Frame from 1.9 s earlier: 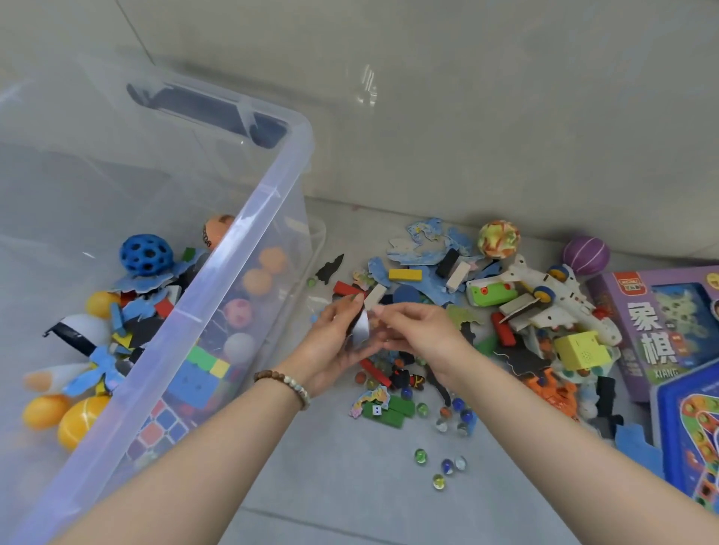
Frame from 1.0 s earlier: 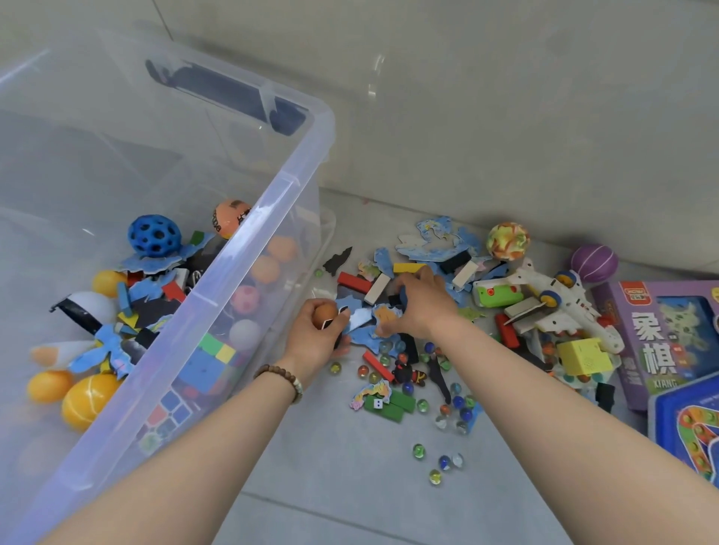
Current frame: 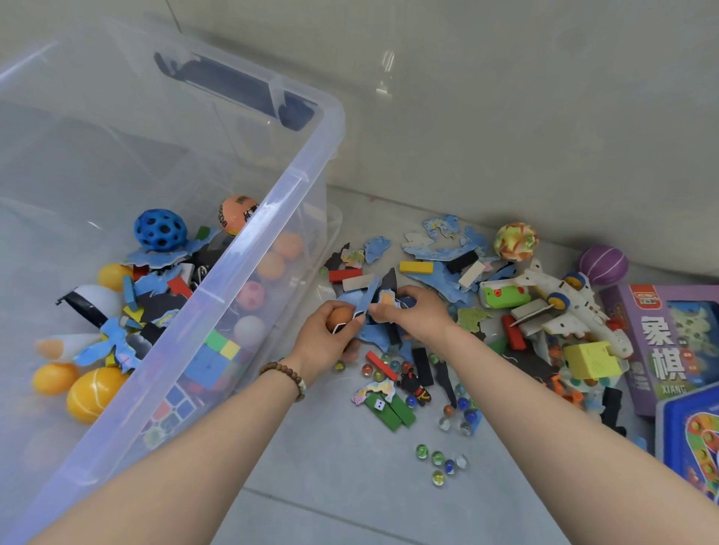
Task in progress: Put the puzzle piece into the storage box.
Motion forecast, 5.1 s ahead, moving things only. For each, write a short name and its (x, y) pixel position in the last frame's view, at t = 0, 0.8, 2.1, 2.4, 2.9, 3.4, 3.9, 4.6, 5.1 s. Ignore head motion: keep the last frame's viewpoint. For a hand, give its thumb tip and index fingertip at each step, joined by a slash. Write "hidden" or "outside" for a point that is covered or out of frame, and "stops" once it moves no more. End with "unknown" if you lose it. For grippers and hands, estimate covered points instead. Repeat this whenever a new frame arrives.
brown ball: (340, 317) (321, 211) (132, 271) stops
bunch of blue, black and orange puzzle pieces: (381, 301) (372, 162) hidden hidden hidden hidden hidden hidden hidden
light green puzzle piece: (472, 320) (472, 320) (472, 320) (467, 320) (463, 333) (484, 338) (416, 335) (398, 342) (387, 339)
small black puzzle piece: hidden hidden hidden hidden hidden (471, 363) (471, 363) (468, 333) (377, 338)
left hand: (365, 315)/(356, 309) (347, 182)/(345, 183) (404, 332)/(393, 321) (391, 313)/(389, 308) (394, 309)/(398, 308) (434, 320)/(435, 320) (423, 328)/(425, 326) (392, 313)/(416, 322) (378, 328)/(393, 319)
right hand: (369, 303)/(383, 298) (354, 150)/(343, 166) (462, 332)/(477, 306) (437, 329)/(466, 300) (439, 339)/(454, 323) (458, 335)/(465, 319) (471, 356)/(481, 338) (465, 338)/(469, 335) (438, 349)/(444, 346)

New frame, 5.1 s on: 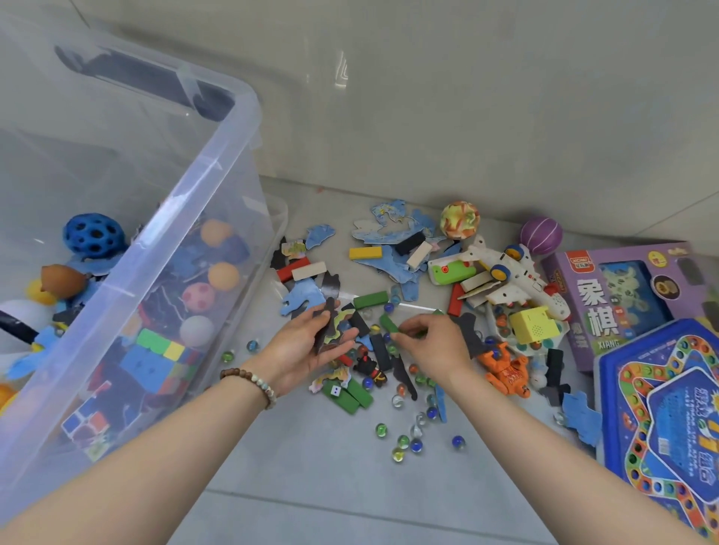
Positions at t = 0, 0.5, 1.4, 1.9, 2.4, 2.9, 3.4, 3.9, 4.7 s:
green block: (390, 327) (336, 321) (308, 320) (326, 298) (334, 288) (329, 279) (329, 277) (336, 231) hidden
green block: (371, 300) (371, 300) (371, 298) (331, 307) (321, 273) (314, 263) (314, 260) (326, 196) hidden
black block: (381, 352) (360, 339) (322, 315) hidden hidden hidden hidden hidden hidden
bunch of large blue puzzle pieces: (391, 254) (391, 254) (391, 254) (391, 254) (388, 249) (391, 251) (395, 257) (435, 168) hidden
yellow block: (365, 253) (365, 253) (365, 253) (365, 253) (365, 253) (367, 259) (362, 264) (347, 274) (260, 328)
left hand: (328, 314)/(344, 305) (317, 294)/(344, 302) (312, 292)/(321, 291) (328, 263)/(346, 276) (339, 257)/(338, 257) (336, 248)/(332, 247) (336, 247)/(334, 244) (357, 179)/(351, 180) outside
right hand: (391, 330)/(398, 327) (351, 312)/(350, 313) (381, 300)/(372, 284) (338, 294)/(344, 293) (373, 264)/(396, 217) (378, 268)/(397, 233) (380, 276)/(400, 242) (409, 185)/(414, 211) (90, 48)/(194, 81)

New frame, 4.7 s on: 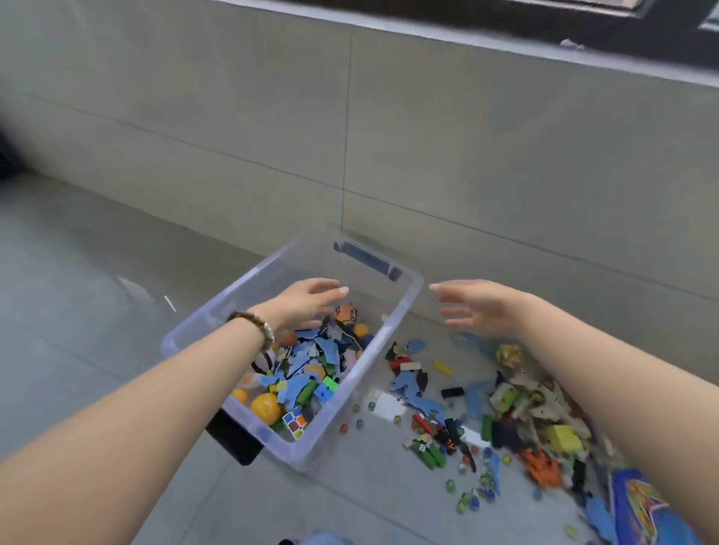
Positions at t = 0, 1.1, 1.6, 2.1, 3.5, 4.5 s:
red block: (399, 362) (399, 362) (400, 361) (417, 351) (452, 358) (462, 376)
white block: (411, 364) (411, 364) (410, 363) (426, 355) (449, 367) (472, 379)
yellow block: (443, 369) hidden hidden hidden (443, 363) (466, 387)
left hand: (347, 288)/(343, 284) (397, 343)/(382, 342) (397, 342)/(391, 341) (400, 350)/(397, 345) (417, 359)/(410, 343) (433, 368)/(431, 369)
right hand: (429, 289)/(430, 288) (426, 357)/(426, 351) (405, 365)/(407, 353) (422, 358)/(422, 350) (444, 361)/(443, 361) (450, 380)/(455, 381)

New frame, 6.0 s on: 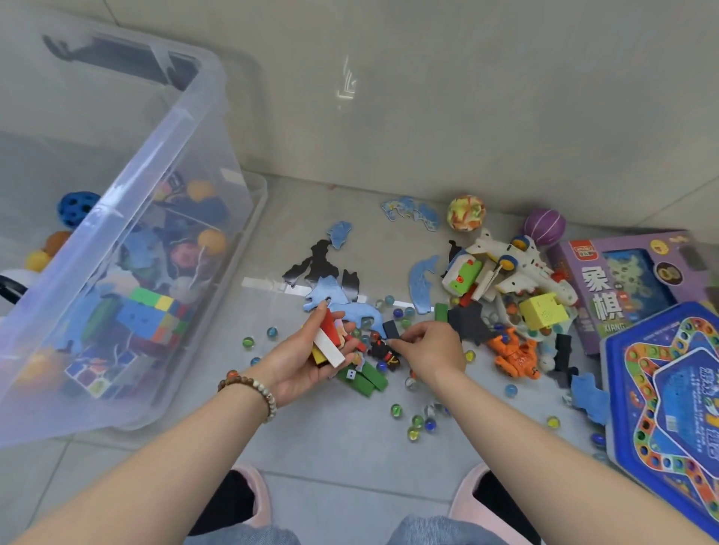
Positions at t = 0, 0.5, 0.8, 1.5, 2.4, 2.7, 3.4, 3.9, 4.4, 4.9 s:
red block: (330, 327) (322, 318) (315, 323) (300, 334) (293, 338) (290, 328) (266, 331) (250, 269) hidden hidden
white block: (328, 348) (331, 347) (296, 352) (305, 368) (297, 372) (295, 363) (272, 366) (240, 320) outside hidden
yellow block: (319, 355) (317, 344) (286, 356) (287, 345) (282, 349) (278, 342) (253, 345) (228, 285) outside hidden
black block: (391, 331) (341, 336) (307, 340) (319, 358) (311, 361) (310, 351) (288, 354) (269, 310) outside hidden
red block: hidden hidden (347, 338) (335, 341) (335, 341) (335, 341) (338, 334) (297, 271) hidden hidden
pair of green blocks: (363, 379) (363, 379) (363, 379) (363, 379) (390, 359) (374, 329) (360, 333) (349, 308) (30, 249) hidden
left hand: (329, 304)/(350, 316) (318, 301)/(351, 320) (294, 310)/(312, 319) (320, 333)/(329, 333) (315, 339)/(320, 340) (311, 330)/(320, 334) (287, 331)/(295, 332) (268, 267)/(278, 279) outside (245, 141)/(259, 135)
right hand: (387, 336)/(397, 344) (344, 327)/(352, 332) (351, 343)/(359, 336) (360, 363)/(356, 360) (378, 366)/(393, 341) (372, 329)/(366, 318) (331, 338)/(352, 333) (303, 280)/(312, 299) outside/(36, 181) (421, 177)/(416, 177)

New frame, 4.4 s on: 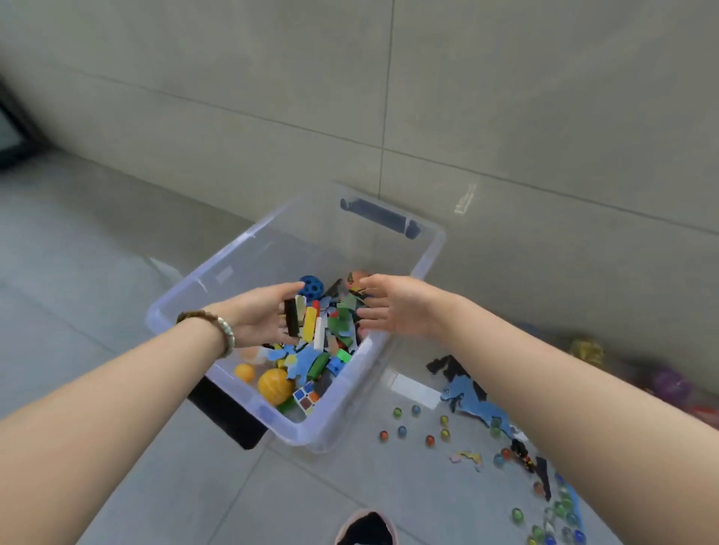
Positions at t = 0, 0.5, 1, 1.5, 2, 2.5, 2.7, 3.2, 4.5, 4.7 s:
orange toy figure: (637, 499) (637, 499) (637, 499) (623, 490) (617, 485) (619, 480) (624, 465) (531, 307) (307, 325) (307, 325)
large black puzzle piece with green block: (583, 452) (583, 452) (583, 452) (594, 453) (604, 449) (603, 438) (598, 413) (445, 278) hidden hidden
left hand: (309, 288)/(314, 299) (495, 301)/(487, 291) (584, 441)/(568, 447) (592, 461)/(572, 429) (611, 462)/(585, 438) (616, 444)/(586, 423) (611, 419)/(583, 401) (456, 277)/(441, 275) (462, 379)/(435, 352) (463, 382)/(446, 369)
right hand: (354, 285)/(356, 287) (586, 336)/(573, 330) (632, 477)/(641, 470) (611, 497)/(626, 461) (611, 492)/(622, 456) (624, 493)/(627, 451) (636, 473)/(643, 444) (554, 322)/(555, 290) (487, 401)/(497, 377) (466, 409)/(478, 372)

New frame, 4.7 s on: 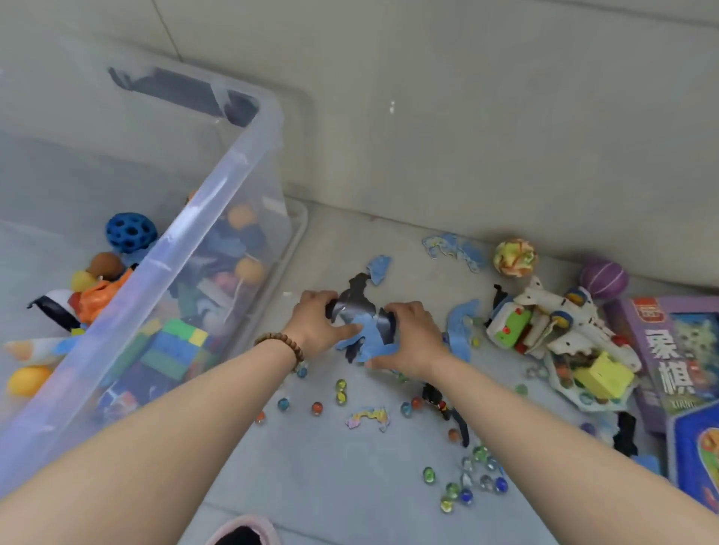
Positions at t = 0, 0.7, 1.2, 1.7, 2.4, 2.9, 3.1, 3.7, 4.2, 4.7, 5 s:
bunch of blue and black puzzle pieces: (362, 325) (378, 313) (386, 314) (392, 318) (394, 321) (395, 318) (397, 317) (382, 310) (386, 316) (387, 322) (380, 325)
small blue puzzle piece: (379, 269) (379, 269) (379, 269) (379, 269) (409, 269) (411, 315) (415, 312) (392, 305) (394, 312) (396, 317) hidden
long curved blue puzzle piece: (460, 328) (460, 328) (460, 328) (460, 328) (460, 328) (460, 328) (461, 329) (457, 326) (464, 328) (448, 307) (387, 322)
left hand: (361, 325)/(342, 311) (360, 305)/(350, 298) (368, 274)/(366, 297) (386, 306)/(370, 293) (395, 311)/(377, 298) (396, 301)/(378, 293) (412, 307)/(379, 289) (394, 311)/(366, 286) (397, 314)/(371, 290) (388, 305)/(372, 291) (371, 303)/(357, 307)
right hand: (366, 359)/(384, 306) (383, 328)/(393, 299) (402, 289)/(407, 285) (415, 287)/(417, 280) (406, 273)/(419, 271) (460, 303)/(464, 299) (456, 321)/(473, 313) (447, 333)/(464, 322) (454, 336)/(473, 320) (439, 296)/(448, 292) (400, 314)/(412, 308)

